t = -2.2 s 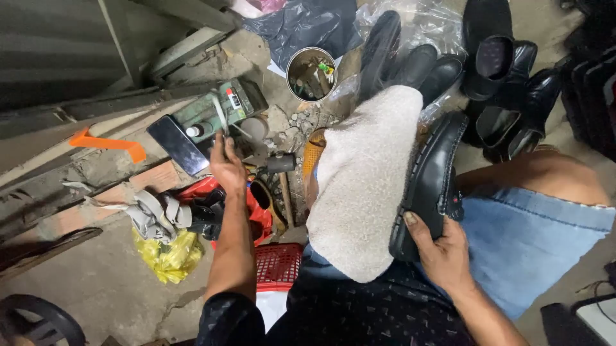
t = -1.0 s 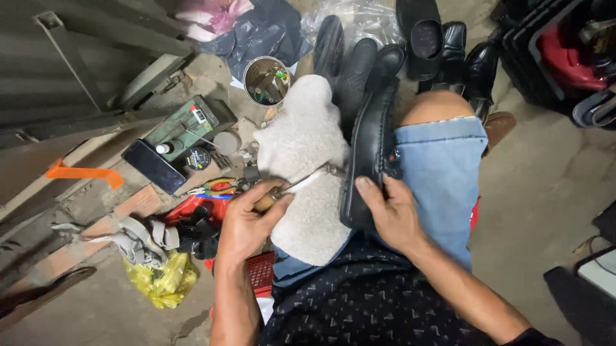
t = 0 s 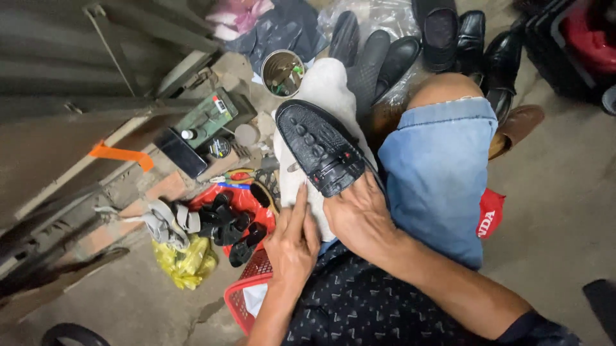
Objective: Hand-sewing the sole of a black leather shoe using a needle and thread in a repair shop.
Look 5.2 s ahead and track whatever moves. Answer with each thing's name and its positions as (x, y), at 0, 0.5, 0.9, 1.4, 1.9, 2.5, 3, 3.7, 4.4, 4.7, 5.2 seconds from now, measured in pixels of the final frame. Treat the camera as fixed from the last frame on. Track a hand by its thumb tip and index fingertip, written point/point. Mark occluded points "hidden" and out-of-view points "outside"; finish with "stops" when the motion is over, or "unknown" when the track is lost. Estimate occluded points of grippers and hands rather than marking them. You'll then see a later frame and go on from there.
black leather loafer with red buckle ornament: (322, 149) (322, 145) (333, 139) (339, 136) (387, 151) (378, 177) (353, 188) (346, 203) (339, 204) (339, 206) (337, 214)
wooden-handled flat-bladed tool: (296, 183) (290, 185) (284, 200) (272, 198) (212, 185) (234, 194) (234, 194) hidden hidden hidden hidden
wooden-handled sewing awl: hidden hidden hidden hidden hidden (211, 200) (316, 193) (315, 202) (315, 198) (317, 193) (313, 190)
left hand: (307, 208)/(306, 184) (305, 194)/(304, 171) (283, 240)/(280, 218) (266, 210)/(261, 187) (206, 198)/(208, 197) (211, 201)/(211, 195) (313, 216)/(316, 195) (321, 223)/(322, 204) (314, 218)/(317, 199) (308, 214)/(321, 191) (307, 206)/(328, 178)
right hand: (325, 194)/(325, 192) (320, 199)/(318, 190) (327, 199)/(325, 188) (328, 195)/(322, 185) (375, 184)/(372, 182) (384, 191)/(378, 180) (375, 215)/(368, 204) (380, 218)/(371, 204) (363, 223)/(353, 214) (358, 229)/(357, 221) (357, 223)/(360, 219)

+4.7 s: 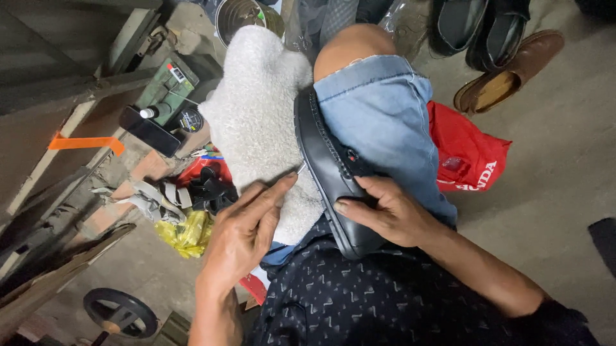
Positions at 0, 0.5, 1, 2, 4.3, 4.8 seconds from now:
black leather loafer with red buckle ornament: (337, 173) (337, 169) (337, 164) (346, 161) (353, 199) (353, 199)
wooden-handled sewing awl: (295, 175) (292, 169) (296, 161) (269, 197) stops
red plastic basket: (254, 286) (254, 286) (254, 286) (251, 274) (536, 197) (535, 200)
left hand: (279, 206)/(292, 179) (281, 195)/(300, 161) (290, 190)/(306, 155) (252, 255)/(257, 243) unknown
right hand: (345, 213)/(343, 202) (340, 209)/(343, 204) (339, 207)/(339, 200) (388, 218)/(376, 193) (510, 194)/(517, 179) (505, 175)/(520, 155)

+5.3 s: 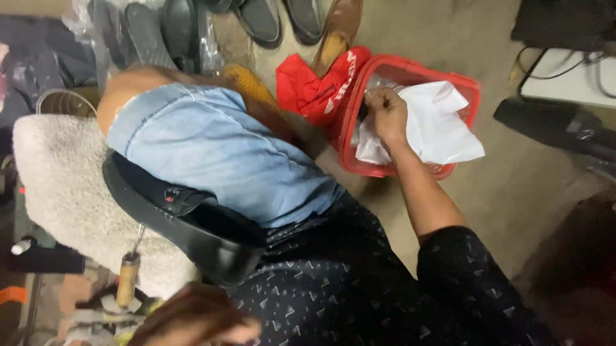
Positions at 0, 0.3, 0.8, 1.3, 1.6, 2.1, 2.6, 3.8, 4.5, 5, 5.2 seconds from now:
white plastic bag: (431, 123) (431, 123) (431, 123) (431, 123) (431, 123) (412, 128) (407, 124) (405, 126) (481, 128) (369, 112) (365, 130)
left hand: (233, 341)/(224, 335) (201, 276)/(193, 242) (226, 251)/(238, 240) (173, 211)/(176, 198) (148, 193)/(156, 186) (182, 171)/(186, 166) (192, 167)/(195, 161) (210, 171)/(211, 162) (226, 179)/(229, 171) (294, 181)/(266, 121) (296, 154)/(298, 124)
right hand: (373, 95)/(370, 95) (428, 93)/(423, 91) (275, 201)/(263, 209) (296, 88)/(273, 83) (389, 101)/(399, 89) (428, 140)/(436, 126) (410, 148)/(420, 133) (440, 156)/(442, 155) outside (566, 115)/(537, 112) (590, 146)/(562, 138)

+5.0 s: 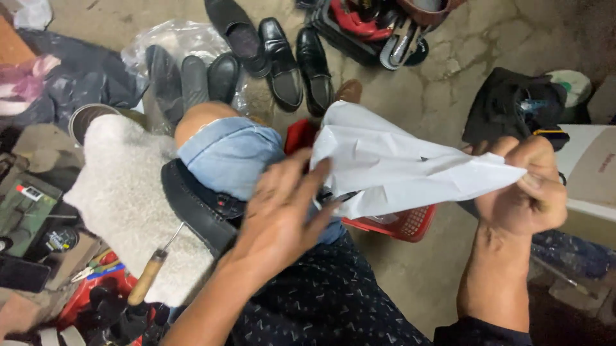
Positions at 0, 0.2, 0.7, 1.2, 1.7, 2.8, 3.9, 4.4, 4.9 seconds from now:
white plastic bag: (395, 163) (405, 173) (389, 189) (390, 185) (398, 178) (442, 91) (433, 111) (419, 92) (411, 101)
left hand: (336, 206)/(327, 157) (342, 185)/(347, 163) (326, 173)/(335, 179) (330, 176)/(339, 185) (323, 173)/(331, 177) (205, 192)/(202, 186) (219, 187)/(214, 182) (216, 185)/(214, 185) (219, 175)/(214, 178)
right hand: (531, 180)/(514, 176) (547, 199)/(531, 192) (449, 240)/(450, 228) (430, 199)/(463, 170) (452, 189)/(446, 188) (540, 79)/(525, 66) (481, 104)/(475, 107) (460, 86)/(466, 77) (406, 198)/(401, 192)

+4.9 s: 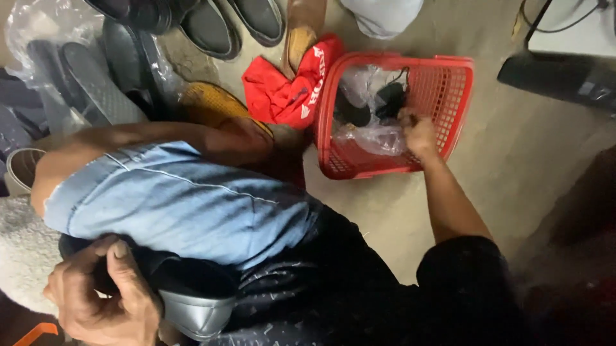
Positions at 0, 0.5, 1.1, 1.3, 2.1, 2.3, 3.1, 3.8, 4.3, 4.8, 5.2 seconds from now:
spool of black thread: hidden hidden hidden (384, 104) (109, 291) outside (80, 315) outside (397, 66) (395, 98) (323, 165)
left hand: (119, 244)/(115, 250) (121, 237)/(118, 245) (127, 240)/(124, 242) (122, 240)/(116, 243) outside/(43, 289) outside/(166, 336) outside/(30, 331) outside outside outside outside
right hand: (408, 120)/(401, 114) (390, 115)/(387, 115) (367, 109)/(377, 104) (368, 113)/(383, 97) (131, 257)/(105, 270) outside (157, 277)/(134, 251) outside/(51, 344) (430, 36)/(384, 48) (387, 100)/(409, 80) outside

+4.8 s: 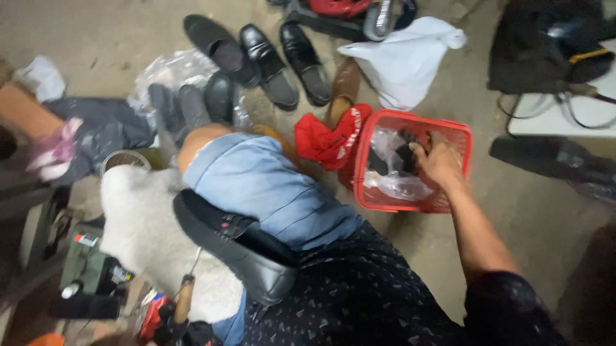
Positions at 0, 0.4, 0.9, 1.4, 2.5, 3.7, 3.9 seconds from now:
black leather loafer with red buckle ornament: (234, 246) (234, 246) (234, 246) (234, 246) (234, 246) (234, 246) (244, 226)
wooden-handled sewing awl: (186, 291) (186, 291) (186, 291) (186, 291) (186, 291) (220, 245) (226, 237)
spool of black thread: (422, 146) (381, 164) (381, 164) (381, 164) (381, 164) hidden hidden
left hand: outside/(92, 341) (233, 287)/(231, 277) (242, 275)/(241, 269) (158, 315)/(155, 311) (201, 277)/(198, 272) (203, 244)/(198, 244) (217, 242)/(204, 229)
right hand: (416, 146)/(432, 135) (270, 284)/(253, 287) (281, 289)/(256, 259) (375, 129)/(376, 104) (268, 248)/(254, 243) (336, 220)/(327, 215) (308, 228)/(295, 223)

